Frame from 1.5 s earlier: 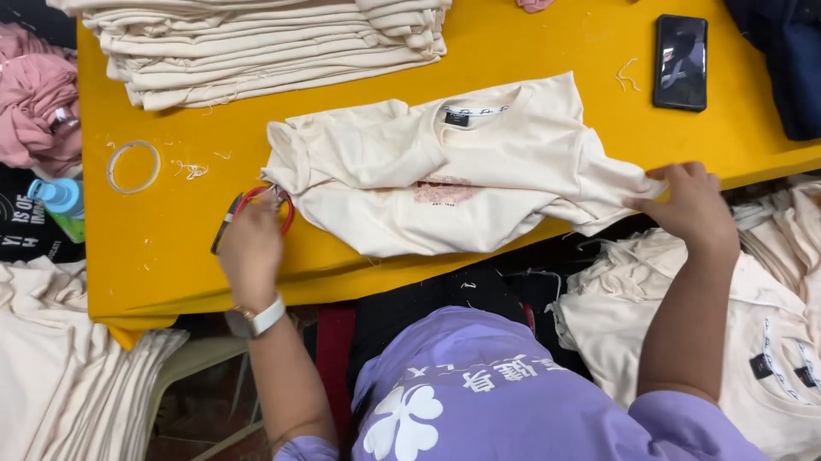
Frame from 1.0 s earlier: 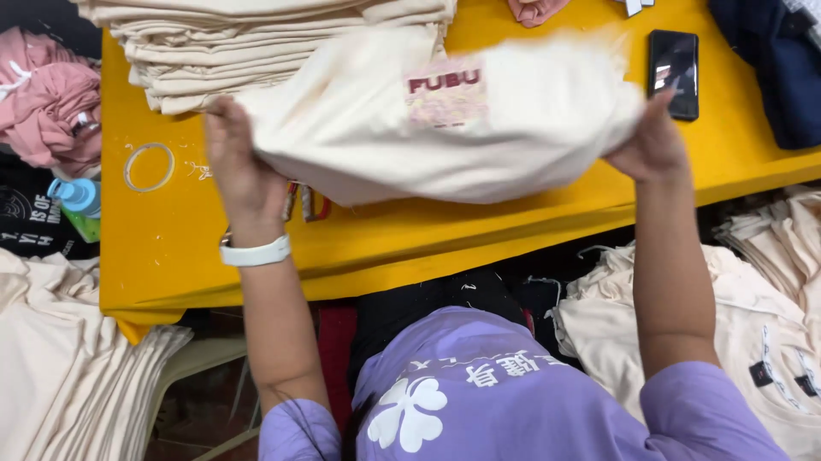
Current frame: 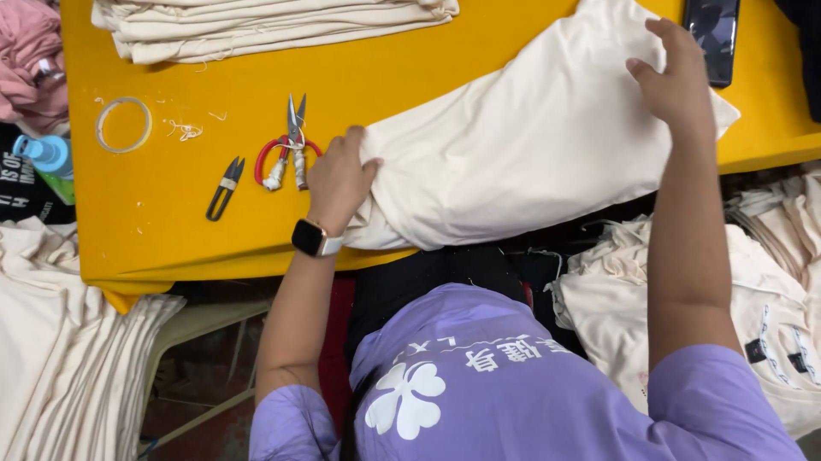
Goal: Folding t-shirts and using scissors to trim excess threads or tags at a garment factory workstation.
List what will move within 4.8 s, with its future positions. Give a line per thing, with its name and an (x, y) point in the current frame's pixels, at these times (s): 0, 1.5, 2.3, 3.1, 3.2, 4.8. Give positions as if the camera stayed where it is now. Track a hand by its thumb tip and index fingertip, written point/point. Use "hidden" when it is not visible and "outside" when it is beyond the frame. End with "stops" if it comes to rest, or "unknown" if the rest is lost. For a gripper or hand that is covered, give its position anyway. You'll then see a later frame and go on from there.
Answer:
cream FUBU t-shirt: (539, 147) (470, 78) (447, 88) (458, 113) (457, 102) (428, 85)
left hand: (379, 160)/(361, 135) (405, 157)/(390, 126) (241, 147)/(252, 125) (241, 134)/(239, 121) (216, 113)/(221, 97) (261, 152)/(253, 109)
right hand: (635, 60)/(649, 21) (433, 130)/(417, 111) (568, 147)/(609, 130) (670, 145)/(659, 144) (682, 134)/(658, 126) unknown

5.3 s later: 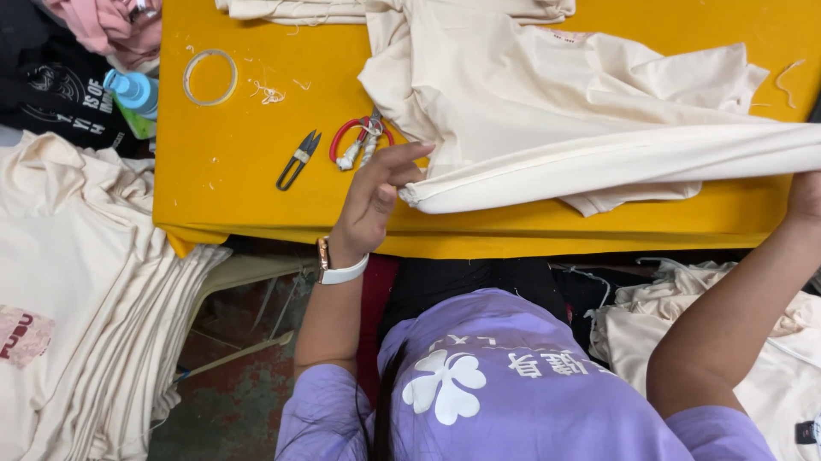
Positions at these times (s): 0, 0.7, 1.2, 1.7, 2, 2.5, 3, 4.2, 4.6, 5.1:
cream FUBU t-shirt: (552, 115) (565, 113) (560, 116) (600, 107) (564, 95) stops
red-handled scissors: (368, 132) (368, 132) (368, 132) (368, 132) (368, 132) (331, 132) (529, 185) (449, 158) (490, 222) (504, 215)
left hand: (377, 188)/(431, 144) (365, 144)/(337, 112) (329, 133)/(304, 99) outside (356, 139)/(346, 140) (339, 166)/(321, 144) (561, 190)/(533, 181) (498, 167)/(476, 158) (477, 249)/(483, 215) (487, 247)/(494, 215)

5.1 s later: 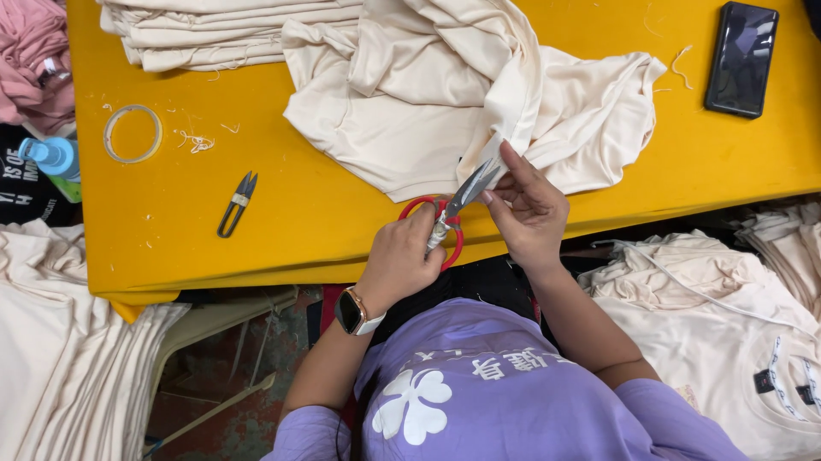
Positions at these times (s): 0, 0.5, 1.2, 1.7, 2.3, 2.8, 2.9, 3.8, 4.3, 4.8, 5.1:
red-handled scissors: (446, 215) (429, 181) (391, 155) (443, 225) (452, 220) (416, 186) (420, 176) (445, 158) (449, 161) (461, 185) (402, 162)
left hand: (436, 249)/(438, 217) (478, 197)/(453, 174) (436, 166)/(417, 149) (433, 256)/(432, 219) (441, 256)/(444, 227) (456, 207)/(443, 183) (465, 195)/(444, 173) (470, 186)/(458, 163) (467, 195)/(462, 169) (464, 206)/(453, 193) (437, 186)/(427, 162)
right hand: (481, 194)/(507, 145) (483, 190)/(511, 131) (491, 191)/(521, 136) (491, 194)/(523, 135) (491, 195)/(521, 137) (483, 193)/(512, 137) (480, 194)/(508, 139) (483, 199)/(501, 149) stops

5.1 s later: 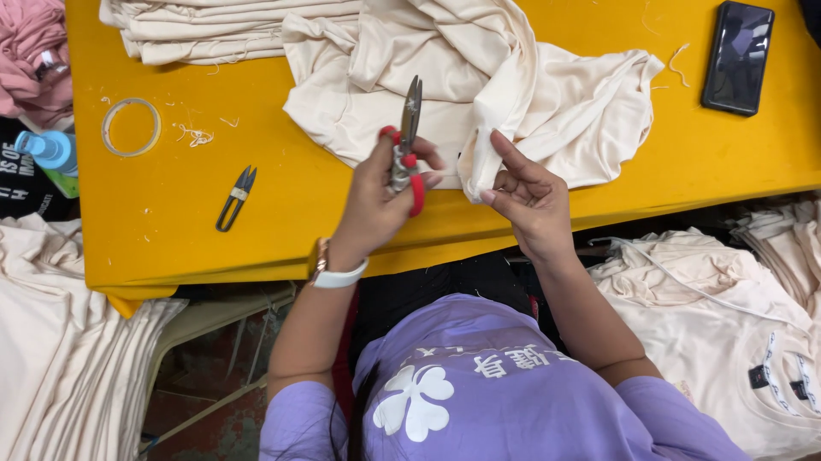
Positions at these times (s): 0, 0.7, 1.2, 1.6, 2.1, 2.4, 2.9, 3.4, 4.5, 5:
red-handled scissors: (405, 156) (410, 200) (445, 156) (459, 173) (465, 192) (419, 166) (435, 164) (423, 175) (463, 215) (463, 210)
left hand: (440, 181)/(431, 157) (391, 222)/(400, 197) (483, 165)/(461, 157) (497, 185)/(479, 166) (486, 190)/(485, 177) (469, 179)/(450, 168) (480, 181)/(457, 163) (468, 188)/(446, 174) (453, 246)/(456, 221) (455, 241)/(459, 222)
right hand: (482, 197)/(499, 140) (491, 189)/(500, 137) (504, 174)/(510, 121) (503, 181)/(519, 121) (503, 183)/(516, 124) (500, 183)/(516, 119) (488, 190)/(534, 124) (484, 185)/(513, 132) (500, 183)/(533, 134) (495, 183)/(526, 134)

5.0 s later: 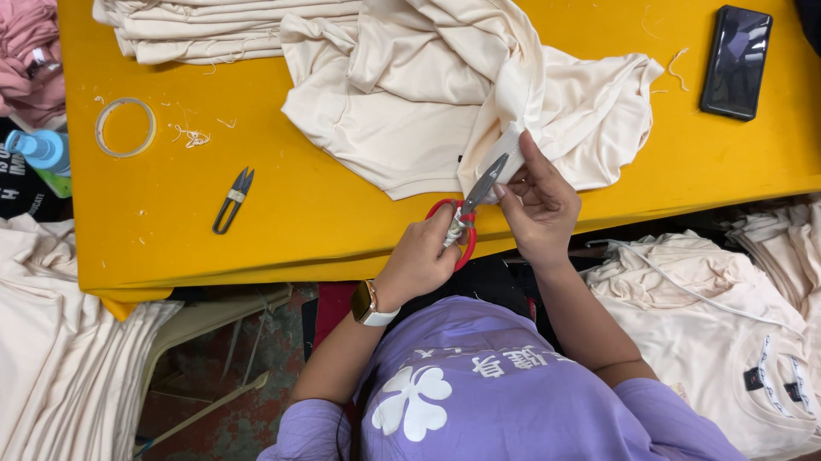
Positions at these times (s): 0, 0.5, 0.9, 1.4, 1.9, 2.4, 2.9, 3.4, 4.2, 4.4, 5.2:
cream FUBU t-shirt: (468, 93) (468, 95) (470, 95) (472, 97) (471, 99) (470, 101) (470, 102) (469, 102) (468, 101) (470, 101) (467, 126)
red-handled scissors: (463, 213) (439, 179) (432, 211) (426, 221) (443, 223) (460, 219) (465, 219) (466, 223) (473, 214) (459, 213) (338, 233)
left hand: (454, 243)/(459, 225) (479, 203)/(460, 185) (464, 227)/(449, 212) (447, 238)/(437, 223) (435, 257)/(434, 235) (450, 256)/(450, 227) (454, 254)/(456, 228) (456, 256)/(458, 234) (465, 250)/(465, 226) (465, 251)/(464, 222) (380, 272)/(367, 249)
right hand: (496, 186)/(528, 137) (487, 197)/(516, 135) (494, 184)/(505, 126) (478, 187)/(486, 143) (488, 188)/(509, 145) (491, 192)/(516, 143) (500, 190)/(521, 149) (506, 186)/(521, 154) (501, 189)/(524, 146) (502, 189)/(527, 140) outside

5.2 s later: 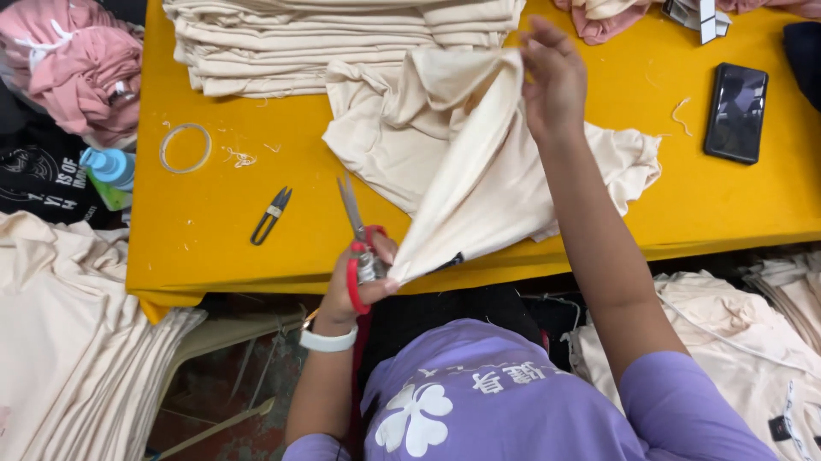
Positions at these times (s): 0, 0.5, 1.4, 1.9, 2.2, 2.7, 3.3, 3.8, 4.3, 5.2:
red-handled scissors: (363, 247) (376, 270) (379, 258) (411, 272) (433, 286) (461, 271) (481, 264) (492, 260) stops
left hand: (398, 285)/(388, 263) (403, 301)/(396, 283) (405, 272)/(389, 264) (433, 287)/(419, 279) (445, 304)/(436, 293) (463, 295)/(456, 275) (472, 292)/(471, 269) (482, 287)/(482, 265) stops
right hand: (529, 49)/(536, 22) (496, 63)/(477, 55) (496, 172)/(512, 142) (468, 224)/(484, 188) (485, 218)/(498, 188) (514, 234)/(525, 212) (531, 236)/(551, 205) (529, 235)/(557, 197) (527, 235)/(560, 195) (533, 229)/(556, 195)

